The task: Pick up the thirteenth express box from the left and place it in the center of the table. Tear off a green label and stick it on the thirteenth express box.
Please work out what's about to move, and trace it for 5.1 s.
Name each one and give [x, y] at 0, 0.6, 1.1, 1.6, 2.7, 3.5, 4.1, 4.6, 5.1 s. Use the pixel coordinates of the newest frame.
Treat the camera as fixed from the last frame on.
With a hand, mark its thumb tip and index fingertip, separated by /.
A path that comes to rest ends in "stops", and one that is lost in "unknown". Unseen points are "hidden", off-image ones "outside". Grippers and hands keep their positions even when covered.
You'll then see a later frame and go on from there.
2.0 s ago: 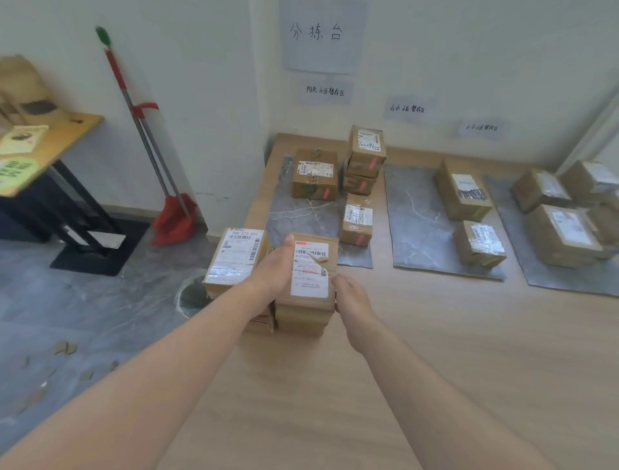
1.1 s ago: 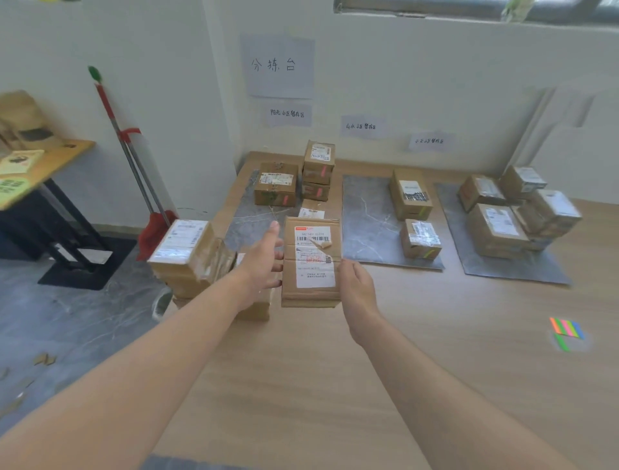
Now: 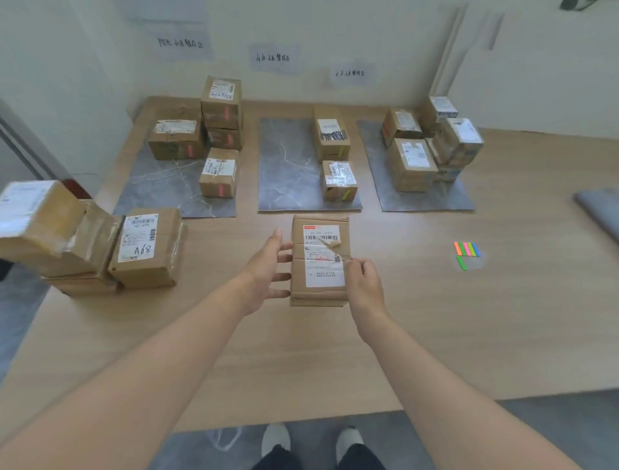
cardboard box with torn shipping label: [320, 261] [339, 282] stops
left hand: [278, 230]/[299, 246] [314, 262]/[323, 270] [312, 263]/[317, 266] [360, 226]/[356, 230] [473, 242]/[469, 251] [477, 258]/[467, 258] [482, 265]/[467, 257] [482, 266]/[470, 252] [477, 242]/[470, 241]
right hand: [350, 263]/[344, 266] [362, 287]/[358, 286] [363, 283]/[371, 273] [410, 256]/[413, 241] [509, 259]/[500, 251] [473, 259]/[472, 251] [477, 249]/[476, 252] [474, 242]/[474, 242] [486, 221]/[488, 219]

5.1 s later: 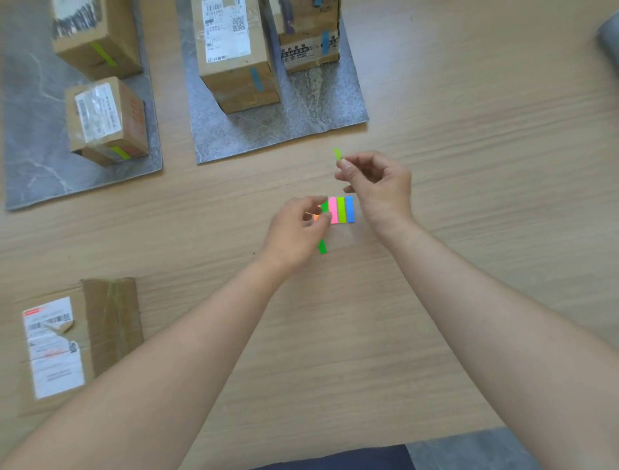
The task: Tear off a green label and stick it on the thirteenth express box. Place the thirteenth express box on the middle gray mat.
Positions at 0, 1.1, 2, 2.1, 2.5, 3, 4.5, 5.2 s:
cardboard box with torn shipping label: [75, 341] [75, 341] [75, 341] [75, 341] [75, 341] [75, 341] [75, 341] outside
yellow-green sticky label: [339, 157] [48, 347] [72, 444] [80, 436] [78, 427] [78, 432] [69, 425] outside
left hand: [328, 212]/[327, 203] [59, 335]/[52, 341] [80, 437]/[79, 437] [89, 430]/[86, 432] [87, 415]/[82, 426] [84, 412]/[75, 429] outside/[8, 380] outside
right hand: [344, 166]/[346, 163] [117, 314]/[125, 274] [96, 417]/[55, 398] [84, 420]/[53, 401] [60, 423]/[70, 397] [59, 427]/[67, 399] [71, 406]/[61, 364] outside

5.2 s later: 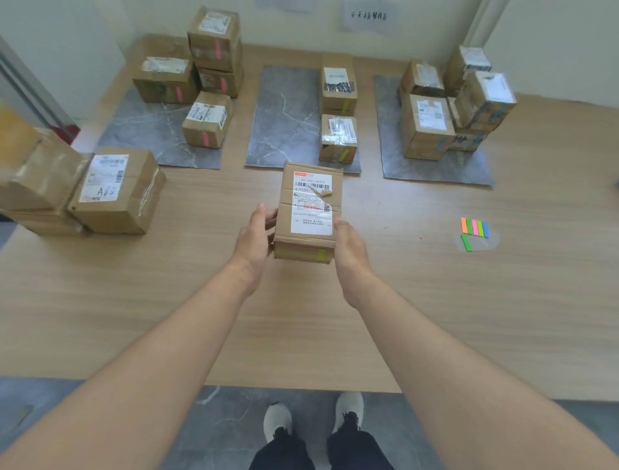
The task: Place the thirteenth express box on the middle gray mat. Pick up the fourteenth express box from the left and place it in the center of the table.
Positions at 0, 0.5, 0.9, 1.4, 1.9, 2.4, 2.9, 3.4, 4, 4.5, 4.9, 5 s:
cardboard box with torn shipping label: [309, 211] [302, 150] [294, 106] [285, 88] [295, 83] stops
yellow-green sticky label: [322, 255] [322, 185] [311, 138] [294, 110] [305, 101] stops
left hand: [262, 206]/[285, 210] [272, 145]/[290, 152] [266, 105]/[281, 110] [260, 85]/[274, 85] [269, 77]/[280, 83] [262, 51]/[270, 59] outside outside unknown
right hand: [338, 221]/[320, 224] [334, 150]/[319, 155] [321, 108]/[308, 115] [303, 83]/[292, 89] [307, 73]/[313, 78] [313, 58]/[307, 66] outside outside unknown

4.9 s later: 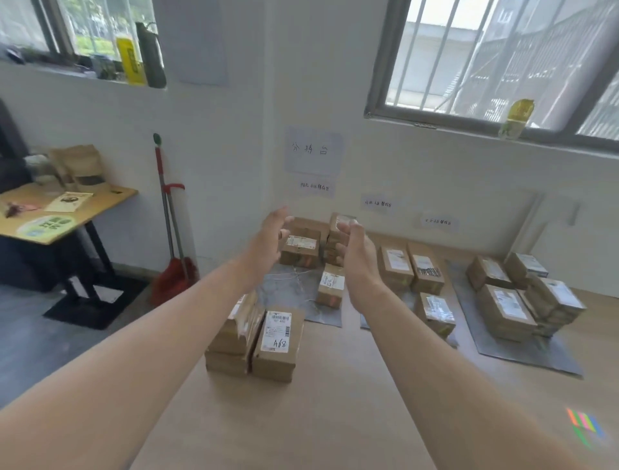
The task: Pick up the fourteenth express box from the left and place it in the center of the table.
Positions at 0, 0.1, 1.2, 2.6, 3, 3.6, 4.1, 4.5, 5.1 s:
cardboard box marked A68: [279, 342] [279, 342] [281, 339] [330, 325] [352, 346] [396, 378] [439, 407] [457, 425] [459, 436]
left hand: [289, 205]/[298, 217] [289, 214]/[298, 226] [282, 301]/[282, 324] [306, 298]/[318, 318] [321, 318]/[336, 339] [366, 345]/[381, 369] [419, 380]/[428, 399] [434, 395]/[445, 412] [431, 401]/[433, 409]
right hand: [349, 220]/[331, 223] [346, 225]/[327, 230] [309, 329]/[294, 333] [364, 327]/[352, 331] [386, 352]/[369, 355] [441, 388]/[423, 391] [493, 408]/[468, 410] [517, 426]/[485, 426] [526, 435]/[500, 433]

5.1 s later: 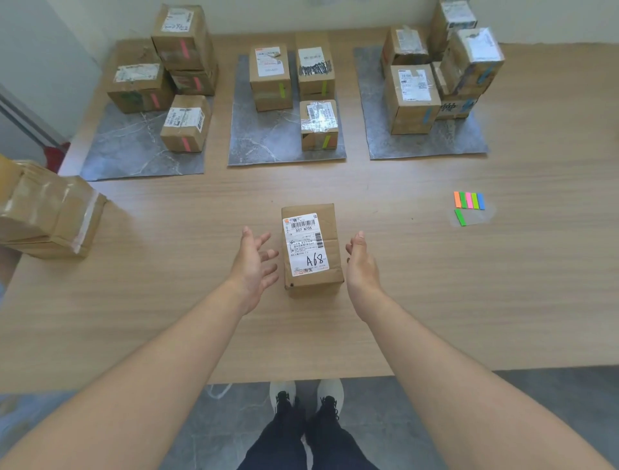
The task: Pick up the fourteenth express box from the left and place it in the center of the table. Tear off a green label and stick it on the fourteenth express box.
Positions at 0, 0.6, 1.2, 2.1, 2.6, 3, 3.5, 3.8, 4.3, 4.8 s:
left hand: [247, 226]/[270, 232] [240, 98]/[277, 105] [337, 90]/[359, 104] [487, 161]/[482, 174] [470, 222]/[468, 203] [475, 225]/[464, 212] [476, 225]/[468, 205] [480, 227]/[470, 202] [483, 225]/[471, 201] [478, 221]/[466, 207]
right hand: [360, 232]/[349, 237] [396, 129]/[368, 141] [458, 136]/[417, 142] [523, 187]/[509, 192] [475, 212]/[475, 197] [473, 208]/[474, 205] [481, 202]/[480, 202] [477, 197]/[482, 195] [488, 199]/[481, 197] [479, 208]/[477, 198]

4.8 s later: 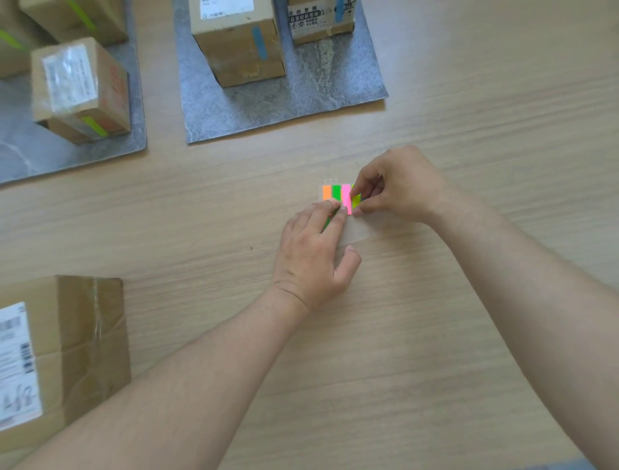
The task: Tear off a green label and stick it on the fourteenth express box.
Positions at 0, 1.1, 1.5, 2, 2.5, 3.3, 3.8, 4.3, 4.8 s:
yellow-green sticky label: [356, 201] [356, 196] [360, 181] [338, 178] [191, 242] outside outside [54, 452] [50, 448]
left hand: [348, 247]/[339, 214] [351, 251]/[350, 212] [354, 255]/[352, 212] [306, 177]/[315, 177] [182, 241]/[181, 249] outside outside [44, 453]/[52, 465] outside/[4, 454]
right hand: [357, 216]/[355, 198] [362, 194]/[360, 193] [362, 173]/[364, 178] [339, 201]/[339, 192] [220, 266]/[200, 249] [24, 445]/[1, 430] [38, 450]/[23, 425] [57, 442]/[44, 406] [46, 446]/[29, 416]

